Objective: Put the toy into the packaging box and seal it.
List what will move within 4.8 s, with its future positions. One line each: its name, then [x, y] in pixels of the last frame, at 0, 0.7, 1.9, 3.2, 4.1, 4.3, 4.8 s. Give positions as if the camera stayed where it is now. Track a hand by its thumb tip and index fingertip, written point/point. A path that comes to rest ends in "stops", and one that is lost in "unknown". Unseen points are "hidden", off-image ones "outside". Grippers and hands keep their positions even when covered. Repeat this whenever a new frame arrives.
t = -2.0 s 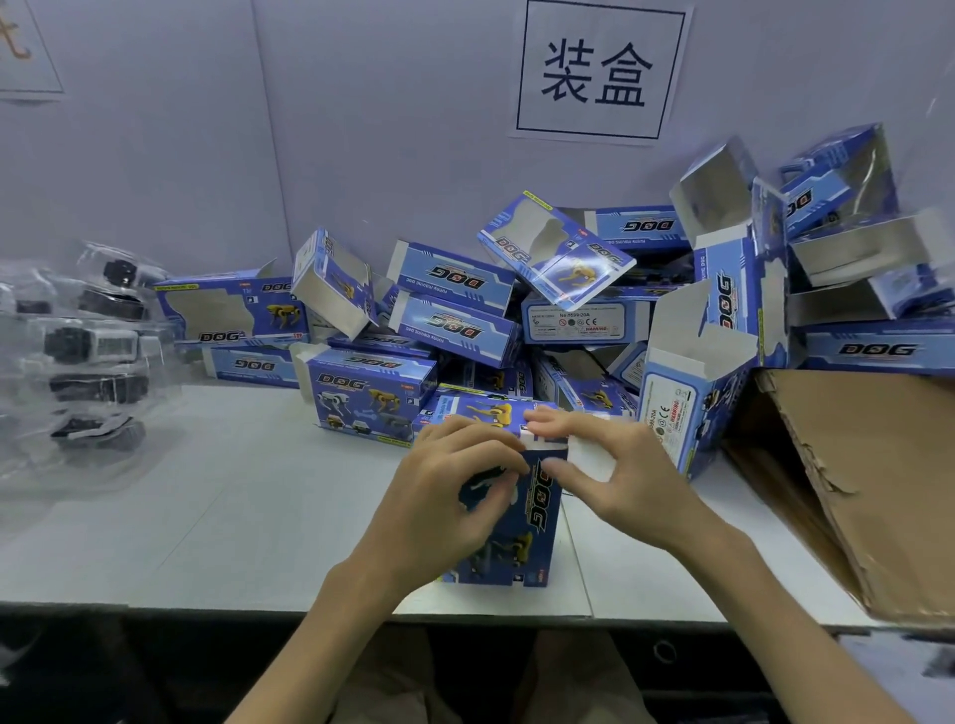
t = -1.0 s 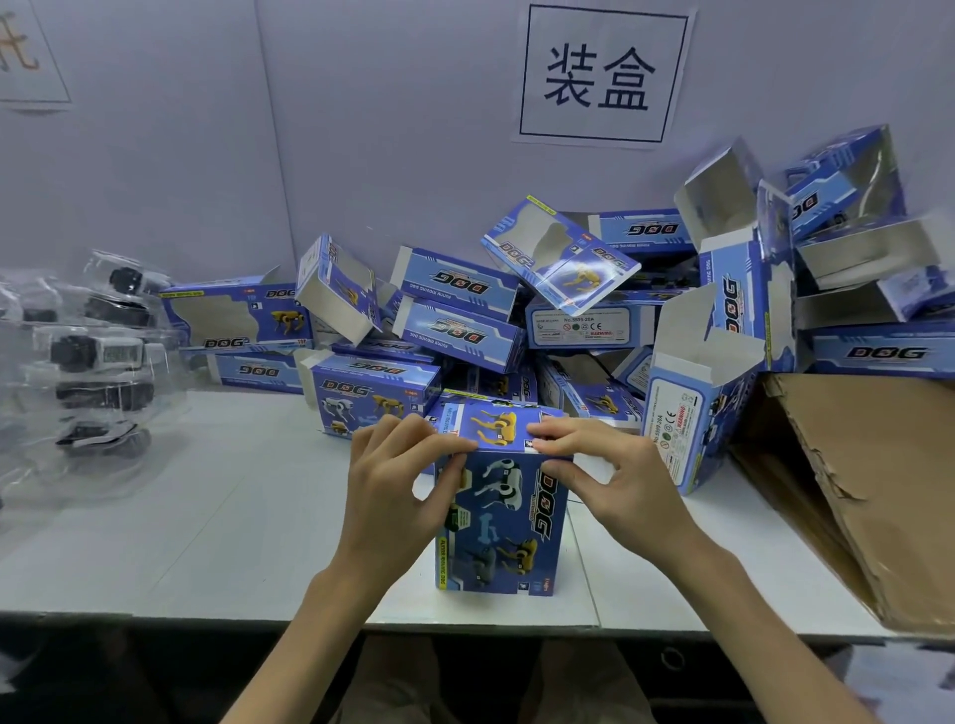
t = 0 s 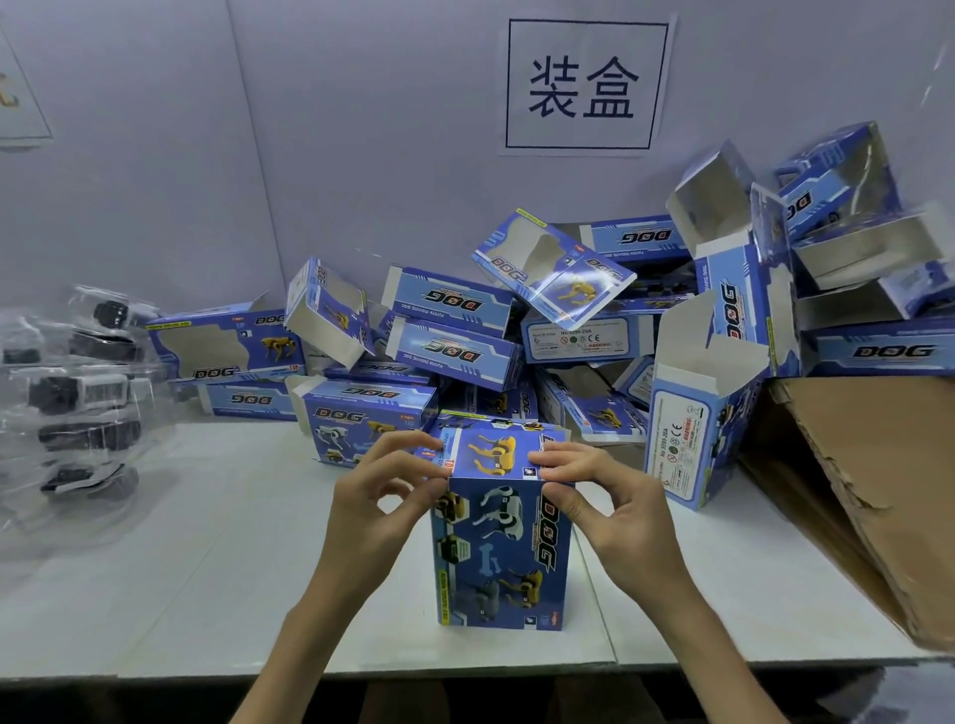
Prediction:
blue DOG toy box: [501, 531] [507, 538] outside hidden hidden hidden hidden
blue DOG toy box: [701, 419] [701, 419] [701, 419] [567, 485] [477, 531] [488, 536] [520, 541]
left hand: [441, 480]/[450, 468] [499, 518]/[461, 442] [460, 571]/[445, 501] [504, 572]/[453, 471] [495, 553]/[448, 487] [502, 566]/[436, 486] [510, 586]/[441, 480]
right hand: [545, 486]/[537, 475] [571, 473]/[558, 470] [880, 436]/[868, 416] [535, 411]/[527, 384] [474, 470]/[455, 427] [549, 378]/[560, 374] [542, 399]/[538, 416]

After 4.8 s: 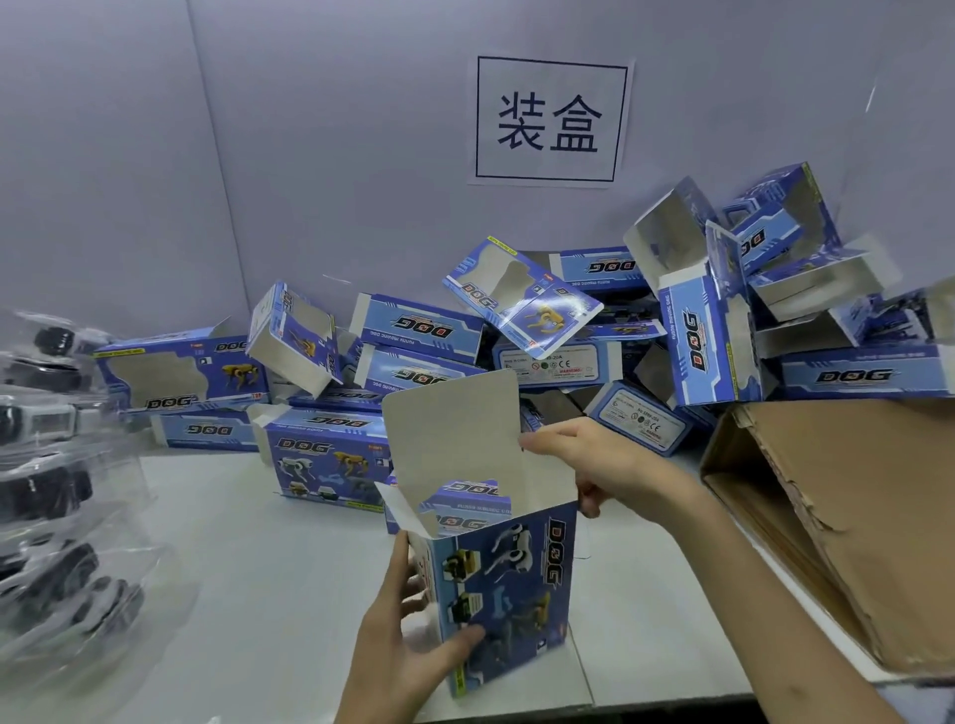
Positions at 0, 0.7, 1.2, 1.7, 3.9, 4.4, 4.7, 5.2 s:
blue DOG toy box: [492, 582] [494, 571] [464, 556] [467, 547] hidden hidden hidden [325, 639]
toy robot dog in clear plastic tray: [45, 490] [45, 490] [45, 490] outside hidden hidden hidden [538, 678]
left hand: [483, 630]/[411, 516] [475, 609]/[405, 516] [432, 585]/[396, 512] [96, 490]/[39, 461] unknown
right hand: [514, 430]/[510, 447] [573, 459]/[532, 465] [485, 597]/[497, 537] [485, 599]/[501, 539] unknown

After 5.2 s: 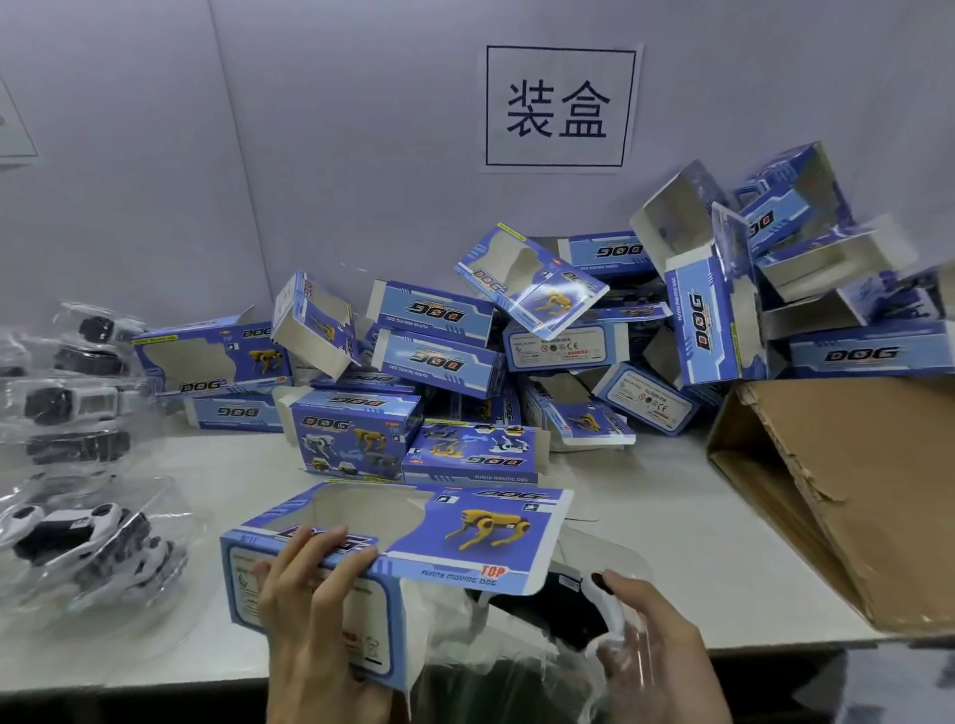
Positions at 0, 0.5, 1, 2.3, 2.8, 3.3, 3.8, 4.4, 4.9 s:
blue DOG toy box: [351, 579] [348, 581] [397, 612] [466, 567] [473, 562] [478, 571] [480, 555] stops
toy robot dog in clear plastic tray: [540, 620] [522, 626] [508, 624] [480, 552] hidden hidden hidden hidden hidden
left hand: [396, 632]/[374, 537] [400, 644]/[399, 544] [485, 671]/[460, 586] [521, 640]/[420, 523] [437, 546]/[388, 458] [476, 526]/[461, 452] [473, 504]/[494, 433] [480, 489]/[529, 431] [475, 498]/[520, 445]
right hand: [593, 582]/[578, 581] [575, 598]/[571, 588] [588, 585]/[551, 596] [522, 535]/[479, 463] [422, 534]/[406, 466] [492, 490]/[441, 489] [534, 451]/[536, 438] [531, 464]/[526, 423] [528, 440]/[510, 420]

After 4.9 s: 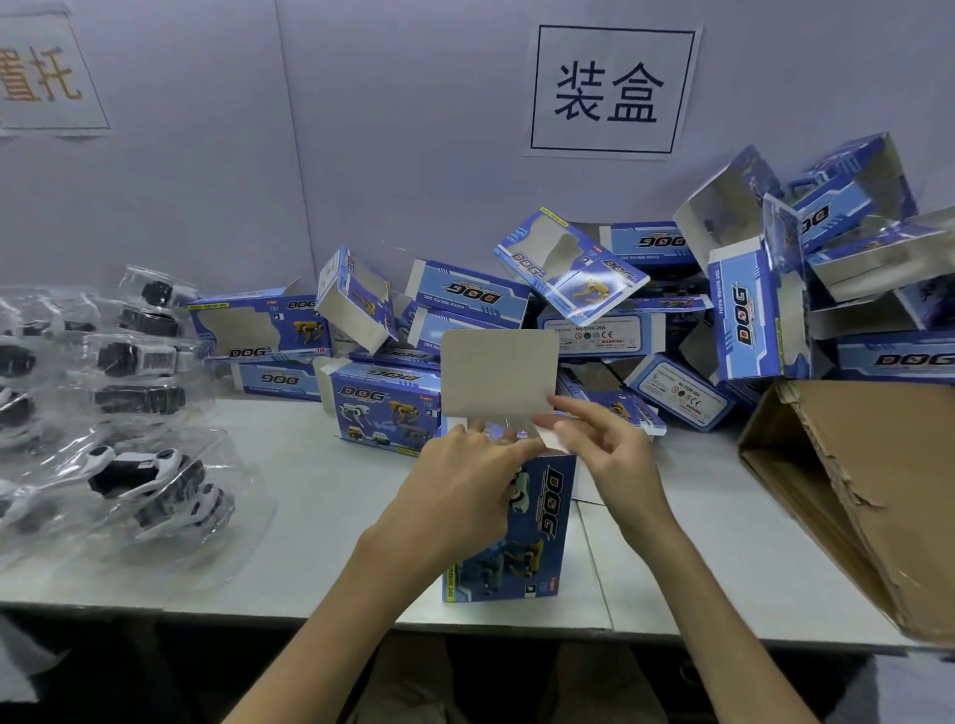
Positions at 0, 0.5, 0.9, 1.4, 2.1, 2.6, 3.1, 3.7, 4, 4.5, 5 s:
left hand: [506, 469]/[553, 422] [542, 472]/[566, 404] [545, 474]/[557, 429] [559, 487]/[563, 428] [573, 502]/[564, 431] [575, 483]/[566, 412] [573, 488]/[562, 412] [571, 490]/[564, 412] [568, 497]/[562, 412] [556, 521]/[548, 432] [564, 518]/[565, 432]
right hand: [560, 418]/[544, 398] [552, 438]/[555, 401] [583, 307]/[561, 300] [436, 286]/[464, 340] [435, 306]/[491, 350] [437, 320]/[492, 357] [424, 326]/[491, 340] [434, 309]/[491, 343] [463, 346]/[518, 365] [485, 411]/[458, 408] [479, 399]/[465, 415]

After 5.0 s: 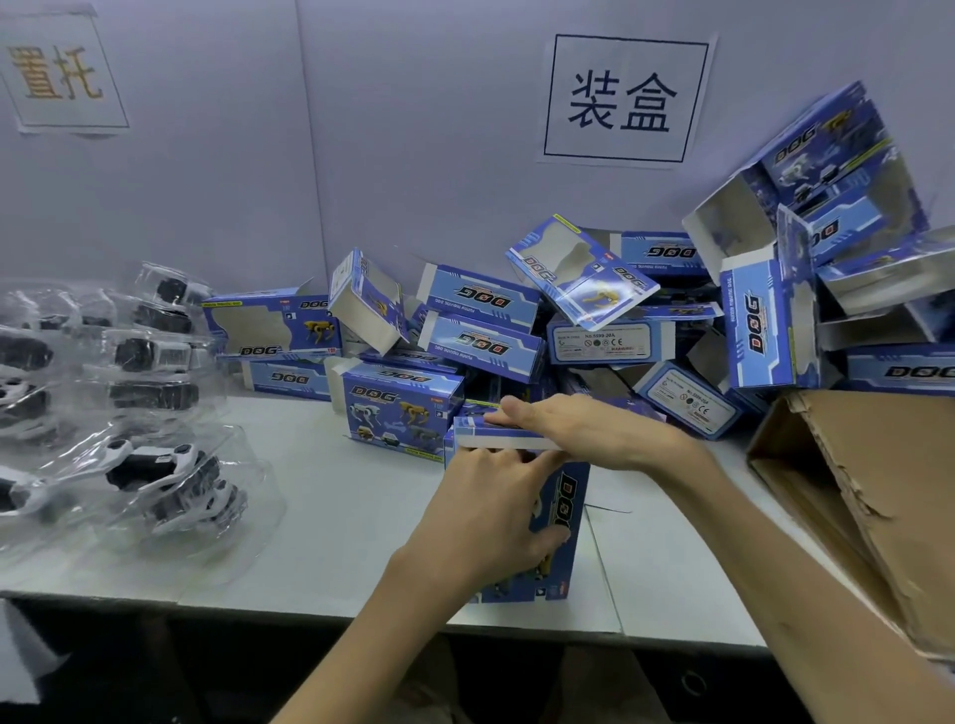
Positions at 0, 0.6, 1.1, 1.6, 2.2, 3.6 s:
left hand: [577, 520]/[579, 435] [557, 545]/[564, 525] [547, 534]/[556, 532] [492, 503]/[507, 463] [466, 467]/[469, 453] [469, 467]/[471, 449]
right hand: [496, 400]/[479, 416] [514, 440]/[484, 422] [521, 444]/[478, 432] [571, 458]/[502, 434] [562, 459]/[504, 439] [563, 470]/[554, 446]

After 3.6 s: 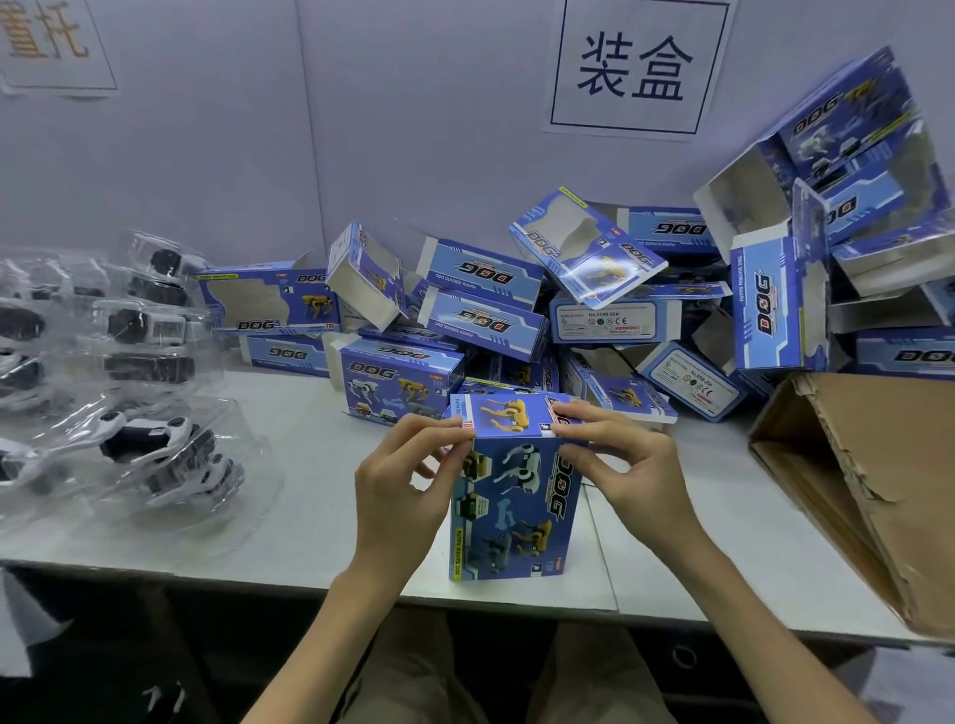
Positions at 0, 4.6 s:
blue DOG toy box: [513, 490] outside
left hand: [467, 445]/[469, 427] [480, 550]/[519, 559]
right hand: [563, 450]/[554, 425] [673, 526]/[661, 505]

